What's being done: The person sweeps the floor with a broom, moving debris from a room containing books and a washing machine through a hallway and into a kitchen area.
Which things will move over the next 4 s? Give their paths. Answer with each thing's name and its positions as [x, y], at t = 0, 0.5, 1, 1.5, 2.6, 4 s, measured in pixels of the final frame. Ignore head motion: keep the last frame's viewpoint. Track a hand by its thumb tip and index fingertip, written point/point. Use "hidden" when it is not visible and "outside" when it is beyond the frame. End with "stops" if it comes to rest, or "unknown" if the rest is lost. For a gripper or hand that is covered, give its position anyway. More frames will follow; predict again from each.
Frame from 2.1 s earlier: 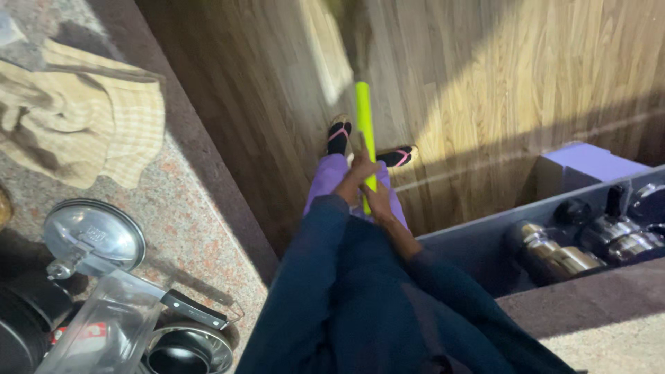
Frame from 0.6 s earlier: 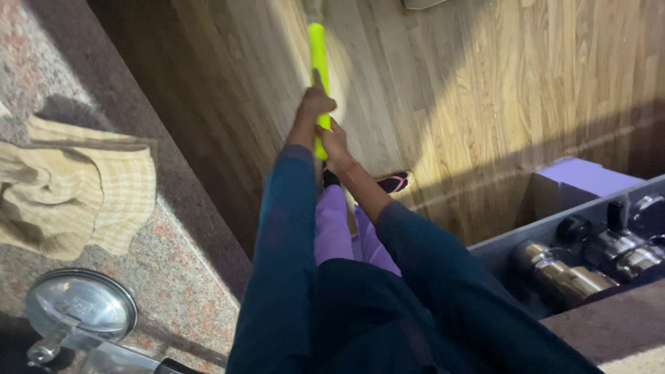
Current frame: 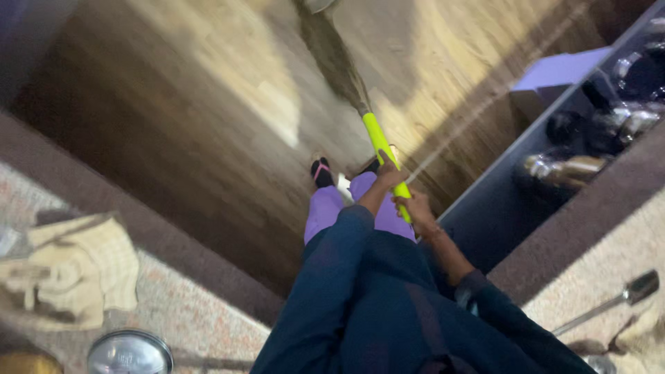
grass broom with neon yellow handle: [371, 121] [440, 85] [460, 106] [467, 38] [447, 105] [492, 42]
left hand: [411, 172]/[375, 144] [453, 160]/[426, 127] [480, 156]/[448, 132] [464, 121]/[441, 91] [370, 154]/[394, 117] [413, 83]/[432, 54]
right hand: [396, 199]/[394, 193] [443, 192]/[457, 172] [486, 180]/[488, 165] [462, 141]/[465, 132] [353, 131]/[363, 138] [410, 41]/[407, 45]

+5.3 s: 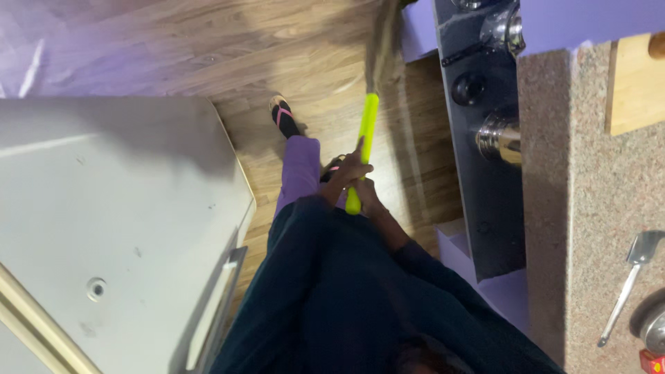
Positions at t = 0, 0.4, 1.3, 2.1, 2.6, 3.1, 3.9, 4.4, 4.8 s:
grass broom with neon yellow handle: [372, 101] [297, 56] [370, 8] outside outside outside outside outside outside
left hand: [373, 168]/[361, 133] [327, 115]/[301, 88] [359, 71]/[350, 38] [316, 28]/outside [381, 5]/outside outside outside outside outside
right hand: [348, 182]/[347, 184] [302, 134]/[305, 142] [330, 70]/[327, 76] [312, 55]/[316, 55] [350, 13]/[348, 20] [267, 1]/[267, 2] outside outside outside

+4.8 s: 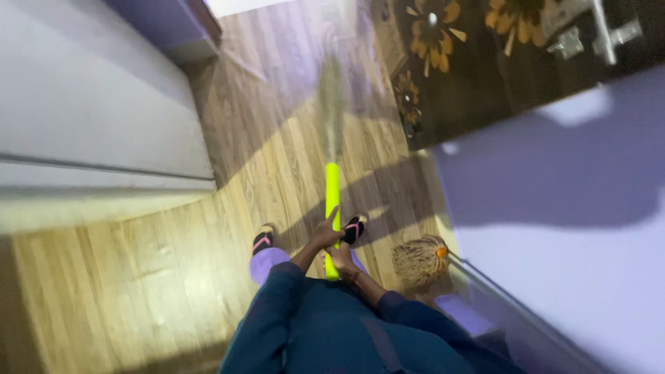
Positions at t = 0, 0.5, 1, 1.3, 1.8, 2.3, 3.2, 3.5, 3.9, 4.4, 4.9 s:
grass broom with neon yellow handle: [332, 169] [326, 183] [301, 241] [324, 267] [383, 140] [337, 139] [329, 153] [338, 108] [277, 130] [282, 96] [302, 59]
left hand: [347, 233]/[338, 200] [348, 224]/[330, 200] [362, 258]/[362, 259] [366, 248]/[372, 253] [438, 153]/[438, 163] [406, 153]/[396, 157] [383, 151]/[364, 163] [387, 138]/[356, 139] [339, 145]/[305, 151] [339, 110]/[319, 115] [368, 101]/[330, 91]
right hand: [323, 245]/[323, 244] [323, 238]/[323, 236] [376, 295]/[366, 280] [382, 271]/[380, 266] [447, 176]/[437, 171] [429, 168]/[418, 159] [397, 170]/[392, 169] [392, 157]/[387, 155] [351, 165]/[343, 164] [337, 128]/[335, 128] [365, 115]/[360, 107]

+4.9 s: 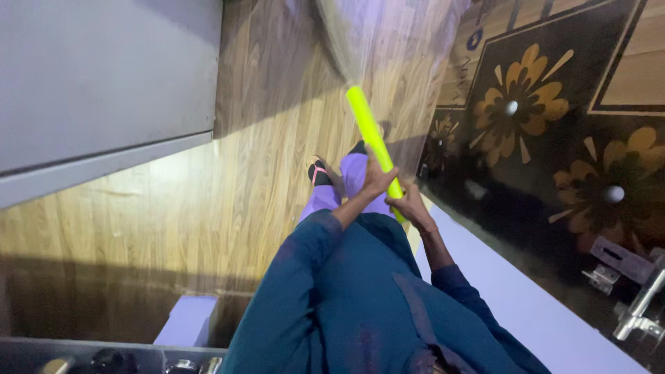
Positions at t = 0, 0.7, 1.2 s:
grass broom with neon yellow handle: [355, 95] [425, 82] outside
left hand: [399, 167]/[367, 138] [472, 142]/[450, 146] [430, 76]/[406, 54]
right hand: [387, 200]/[387, 184] [462, 162]/[459, 155] [430, 90]/[430, 79]

